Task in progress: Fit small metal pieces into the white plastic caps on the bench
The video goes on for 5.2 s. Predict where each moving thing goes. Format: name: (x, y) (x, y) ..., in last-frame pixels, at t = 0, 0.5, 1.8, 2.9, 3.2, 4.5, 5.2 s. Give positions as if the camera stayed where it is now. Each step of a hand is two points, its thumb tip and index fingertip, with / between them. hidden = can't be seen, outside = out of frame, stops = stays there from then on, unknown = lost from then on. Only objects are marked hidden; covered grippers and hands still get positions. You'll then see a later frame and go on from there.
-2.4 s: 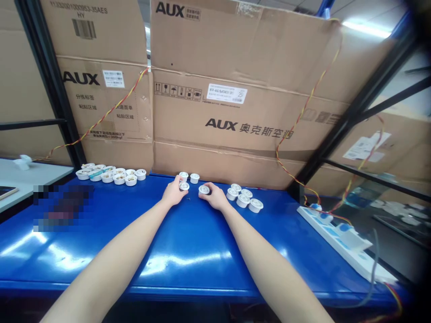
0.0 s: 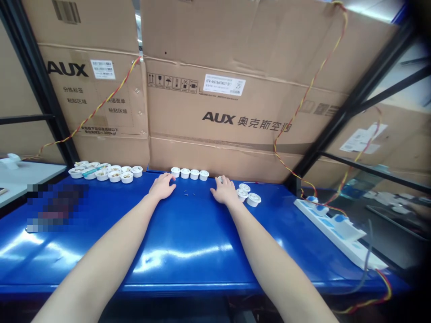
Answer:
white plastic cap: (244, 188) (244, 188) (244, 188) (244, 188) (244, 188) hidden (215, 187)
white plastic cap: (242, 195) (242, 195) (242, 195) (242, 195) (242, 195) (216, 196) (215, 198)
white plastic cap: (253, 199) (253, 199) (253, 199) (253, 199) (253, 199) hidden (226, 201)
left hand: (174, 184)/(175, 182) (178, 187)/(183, 186) (180, 185)/(176, 176) (174, 182)/(170, 174) (175, 182)/(170, 185) (196, 201)/(203, 199) (196, 197)/(201, 197)
right hand: (211, 188)/(216, 179) (212, 188)/(206, 178) (199, 191)/(200, 179) (204, 186)/(209, 188) (201, 189)/(202, 189) (210, 180)/(217, 180) (207, 196)/(219, 182)

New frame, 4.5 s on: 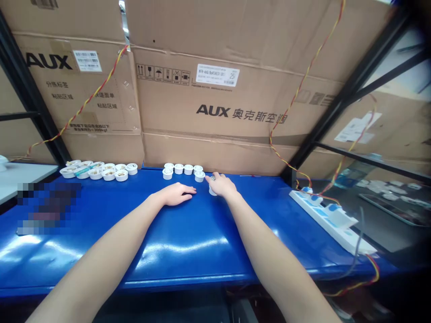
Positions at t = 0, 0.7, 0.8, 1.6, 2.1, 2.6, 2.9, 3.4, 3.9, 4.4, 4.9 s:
white plastic cap: hidden (211, 182) (212, 182) (187, 176) (181, 176) (181, 178) (182, 179) (182, 182) (180, 183) (178, 176) (179, 175)
white plastic cap: (213, 190) (212, 192) (212, 193) (210, 184) (203, 186) (201, 186) (197, 182) (194, 184) (193, 183) (190, 177) (189, 175)
left hand: (192, 196)/(199, 194) (192, 192)/(197, 193) (191, 188)/(196, 189) (190, 182)/(189, 170) (182, 181)/(185, 169) (183, 183)/(185, 171) (181, 183)/(187, 173) (180, 183)/(190, 181) (179, 183)/(189, 183) (177, 180)/(178, 178) (171, 175)/(174, 173)
right hand: (206, 175)/(213, 175) (204, 191)/(215, 177) (205, 193)/(216, 183) (201, 174)/(211, 169) (202, 192)/(204, 185) (197, 194)/(200, 181) (200, 187)/(193, 177) (197, 184)/(191, 183) (197, 184)/(192, 180) (195, 183)/(194, 174) (195, 182)/(196, 179)

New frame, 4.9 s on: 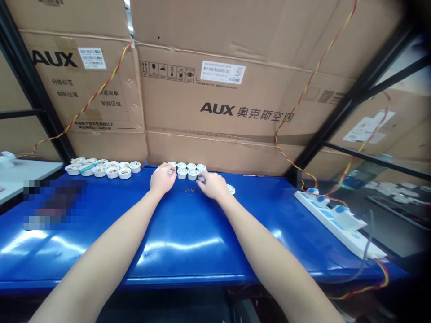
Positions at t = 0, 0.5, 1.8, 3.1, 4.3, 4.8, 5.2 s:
white plastic cap: (230, 189) (213, 190) (199, 179) (211, 173) stops
left hand: (173, 173)/(176, 172) (171, 173)/(172, 168) (174, 175)/(176, 172) (172, 175)/(171, 176) (178, 181)/(182, 183) (181, 183)/(177, 186) (174, 174)/(174, 175)
right hand: (198, 180)/(199, 177) (213, 196)/(212, 188) (202, 185)/(195, 175) (208, 184)/(212, 188) stops

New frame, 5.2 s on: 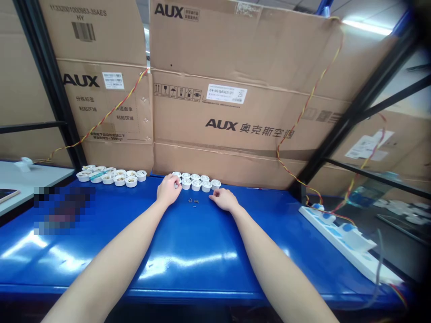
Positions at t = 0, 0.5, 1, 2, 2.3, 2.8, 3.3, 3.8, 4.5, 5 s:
white plastic cap: (177, 182) (176, 183) (178, 185) (178, 185) (178, 185) (178, 185) (178, 185) (176, 181) (192, 188) (193, 187)
small metal piece: hidden hidden hidden hidden hidden hidden (189, 210) (189, 194) (196, 186) (196, 186)
left hand: (179, 185)/(179, 185) (178, 188)/(175, 185) (180, 188)/(176, 182) (180, 189)/(177, 183) (181, 189)/(177, 183) (180, 189)/(177, 183) (180, 189)/(177, 183) (179, 186)/(176, 177) (190, 191)/(196, 182) (191, 191)/(194, 181)
right hand: (210, 196)/(214, 200) (203, 201)/(204, 202) (196, 208)/(194, 207) (196, 206)/(193, 208) (196, 207)/(192, 209) (193, 207)/(192, 208) (191, 211)/(189, 209) (191, 197)/(190, 197) (197, 188)/(197, 190) (198, 187)/(197, 188)

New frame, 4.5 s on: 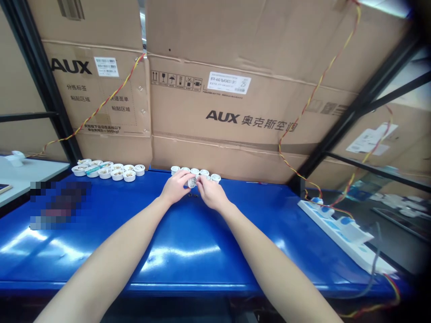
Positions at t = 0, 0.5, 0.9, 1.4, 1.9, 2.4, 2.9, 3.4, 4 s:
white plastic cap: (192, 182) (193, 182) (193, 183) (192, 179) (204, 182) (224, 188) (246, 195) stops
left hand: (190, 185)/(196, 176) (191, 186)/(194, 175) (193, 186)/(194, 176) (191, 184)/(191, 175) (195, 188)/(198, 177) (184, 186)/(185, 177) stops
right hand: (198, 183)/(197, 185) (198, 181)/(197, 182) (196, 182)/(195, 183) (197, 184)/(194, 181) (198, 185)/(200, 177) (225, 185)/(227, 180) (199, 198)/(197, 196) (199, 197)/(197, 198) (202, 192)/(202, 194)

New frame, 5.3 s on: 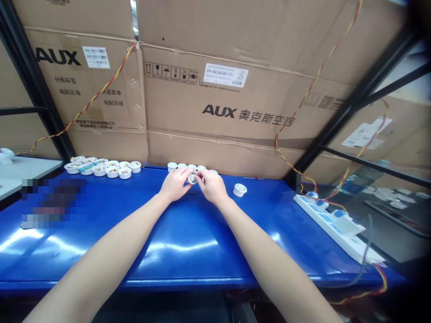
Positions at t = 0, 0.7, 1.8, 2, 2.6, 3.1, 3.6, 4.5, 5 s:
white plastic cap: (193, 179) (194, 180) (230, 191) (234, 193) (238, 191) stops
white plastic cap: (193, 175) (193, 175) (193, 175) (193, 175) (193, 175) (185, 178) (180, 178) stops
left hand: (193, 182)/(195, 171) (196, 185)/(197, 173) (191, 184)/(193, 178) (191, 184)/(192, 179) (187, 182)/(187, 182) (186, 180)/(187, 173) (184, 181)/(180, 176) (184, 182)/(180, 177) (185, 181)/(183, 172)
right hand: (196, 177)/(195, 178) (195, 177)/(195, 176) (225, 183)/(230, 183) (228, 182)/(232, 183) (194, 186)/(194, 172) (196, 186)/(192, 182) (190, 188)/(185, 188) (190, 191)/(188, 191) (192, 188)/(191, 190)

